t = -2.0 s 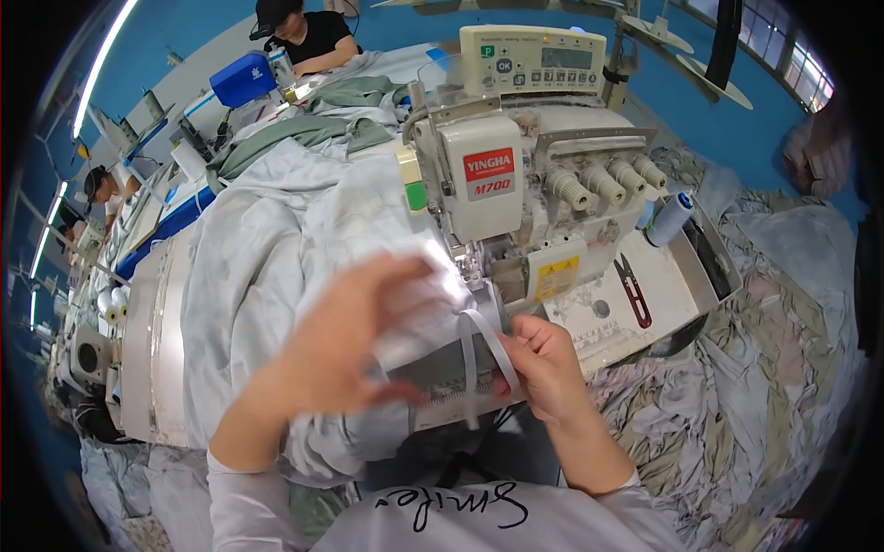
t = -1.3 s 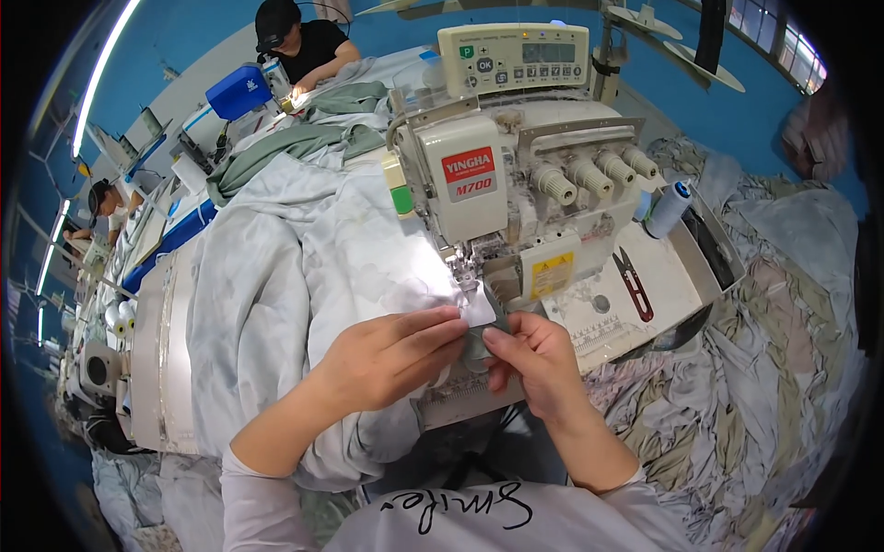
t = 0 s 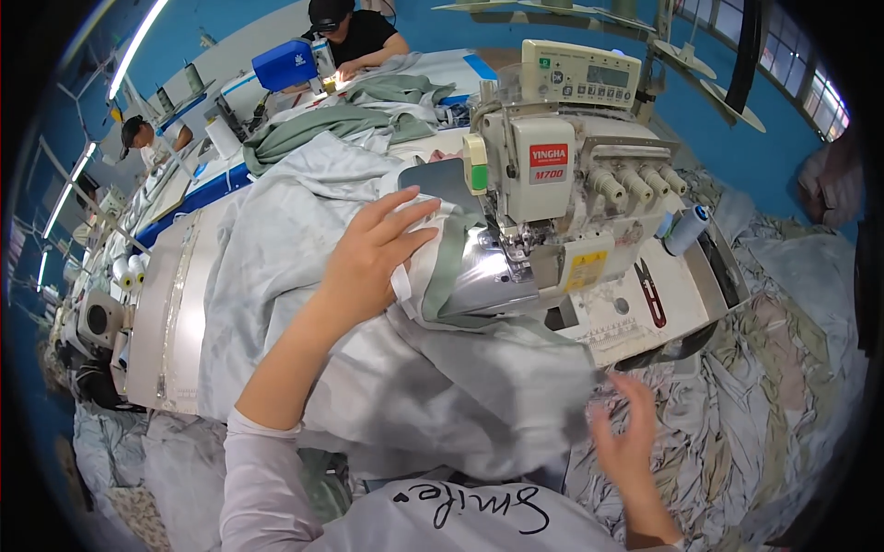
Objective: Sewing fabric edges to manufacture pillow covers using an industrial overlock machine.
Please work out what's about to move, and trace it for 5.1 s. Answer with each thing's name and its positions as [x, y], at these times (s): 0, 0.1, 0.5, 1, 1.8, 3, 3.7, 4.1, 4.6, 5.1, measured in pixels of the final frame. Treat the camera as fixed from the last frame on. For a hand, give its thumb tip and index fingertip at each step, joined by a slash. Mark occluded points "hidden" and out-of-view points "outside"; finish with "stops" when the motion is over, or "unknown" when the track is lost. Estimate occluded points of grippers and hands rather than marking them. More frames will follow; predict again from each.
light grey and green fabric cover: [352, 297] [344, 302] [342, 295] [348, 281] [359, 273] [378, 297] [389, 294] [394, 298] [390, 284] [392, 295]
left hand: [407, 258]/[431, 231] [406, 263]/[425, 232] [417, 329]/[460, 301] [443, 341]/[477, 309] [461, 338]/[508, 295] [336, 403]/[338, 399] [275, 372]/[254, 374] [244, 305]/[225, 323] [203, 174]/[203, 160] [307, 289]/[314, 273]
right hand: [597, 417]/[612, 383] [540, 397]/[563, 361] [490, 472]/[501, 459] [508, 344]/[506, 305] [514, 351]/[514, 338] [520, 324]/[514, 325] [521, 324]/[517, 324] stops

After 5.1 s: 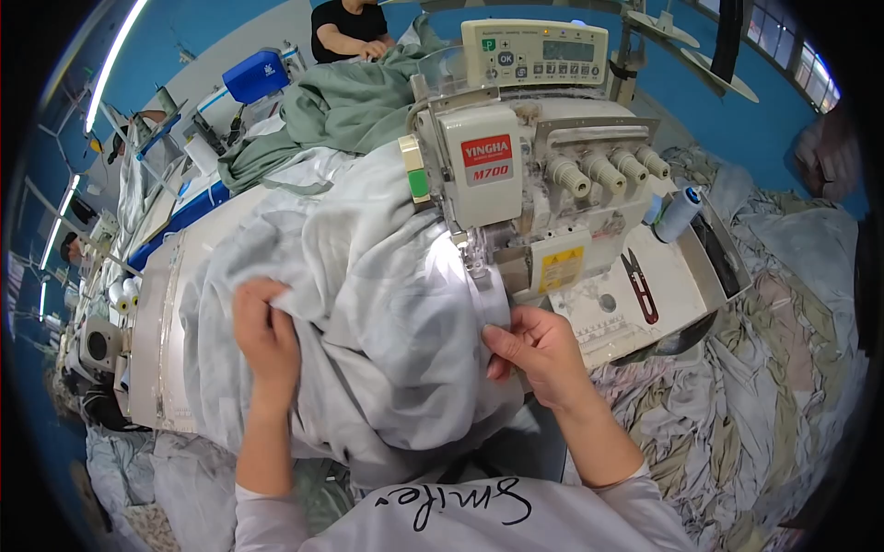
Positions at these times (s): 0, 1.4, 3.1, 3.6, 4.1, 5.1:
light grey and green fabric cover: [352, 310] [319, 346] [357, 363] [347, 351] [353, 317] [349, 303]
left hand: [274, 307]/[278, 291] [395, 470]/[368, 447] [347, 432]/[334, 403] [186, 292]/[178, 273] [279, 420]/[280, 417] [175, 172]/[176, 155]
right hand: [490, 333]/[491, 339] [513, 306]/[508, 314] [530, 388]/[529, 332] [503, 322]/[502, 332] [495, 324]/[492, 325] [491, 328]/[493, 327]

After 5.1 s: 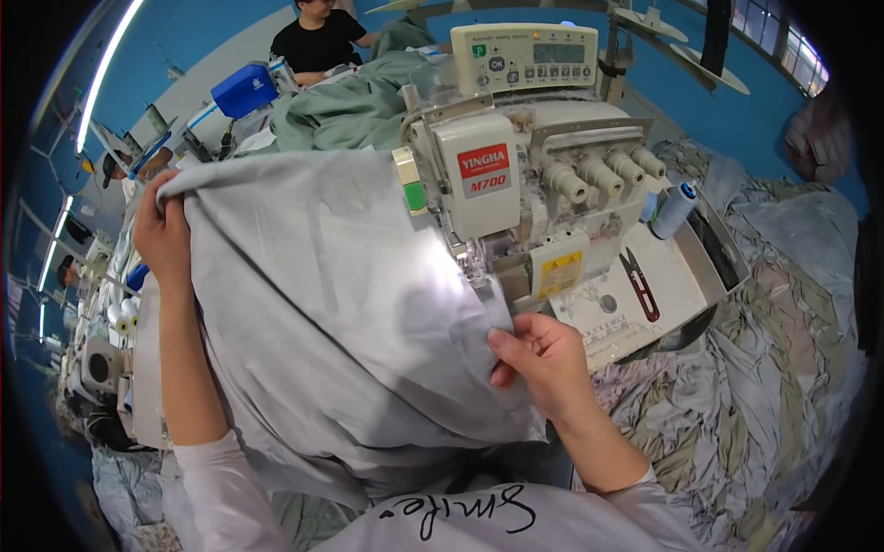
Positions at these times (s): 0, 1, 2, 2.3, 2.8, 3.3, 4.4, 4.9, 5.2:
light grey and green fabric cover: [352, 317] [379, 287] [351, 333] [370, 326] [361, 325] [365, 329] [341, 307] [320, 259] [337, 271]
left hand: [170, 190]/[171, 173] [320, 331]/[298, 290] [336, 419]/[326, 397] [225, 303]/[219, 290] [355, 410]/[332, 362] [271, 300]/[265, 302] [214, 110]/[206, 105] [202, 35]/[196, 32] [426, 289]/[444, 216]
right hand: [496, 337]/[497, 335] [496, 345]/[500, 350] [490, 338]/[493, 343] [499, 336]/[497, 335] [496, 341]/[493, 341] [495, 340]/[494, 340] [495, 342]/[499, 347] [491, 344]/[511, 359] [499, 336]/[507, 351]

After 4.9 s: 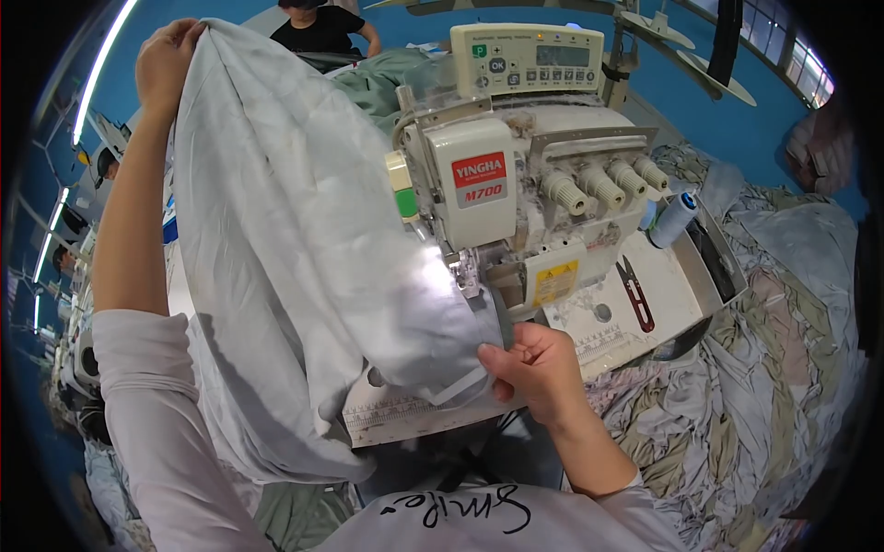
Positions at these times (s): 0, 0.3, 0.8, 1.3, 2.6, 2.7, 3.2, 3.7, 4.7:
light grey and green fabric cover: [311, 262] [328, 274] [325, 298] [327, 287] [277, 374] [279, 384] [306, 412] [367, 441] hidden
left hand: [199, 28]/[194, 25] [418, 295]/[438, 223] [442, 366]/[459, 359] [437, 363]/[460, 344] [295, 304]/[300, 279] [267, 333]/[262, 311] [308, 467]/[307, 450] [317, 431]/[320, 422] unknown
right hand: [482, 352]/[502, 368] [491, 345]/[498, 359] [500, 355]/[502, 345] [499, 349]/[492, 335] [384, 463]/[344, 444] [373, 468]/[326, 442] [328, 421]/[302, 403] [297, 481]/[279, 447] [296, 527]/[284, 518]

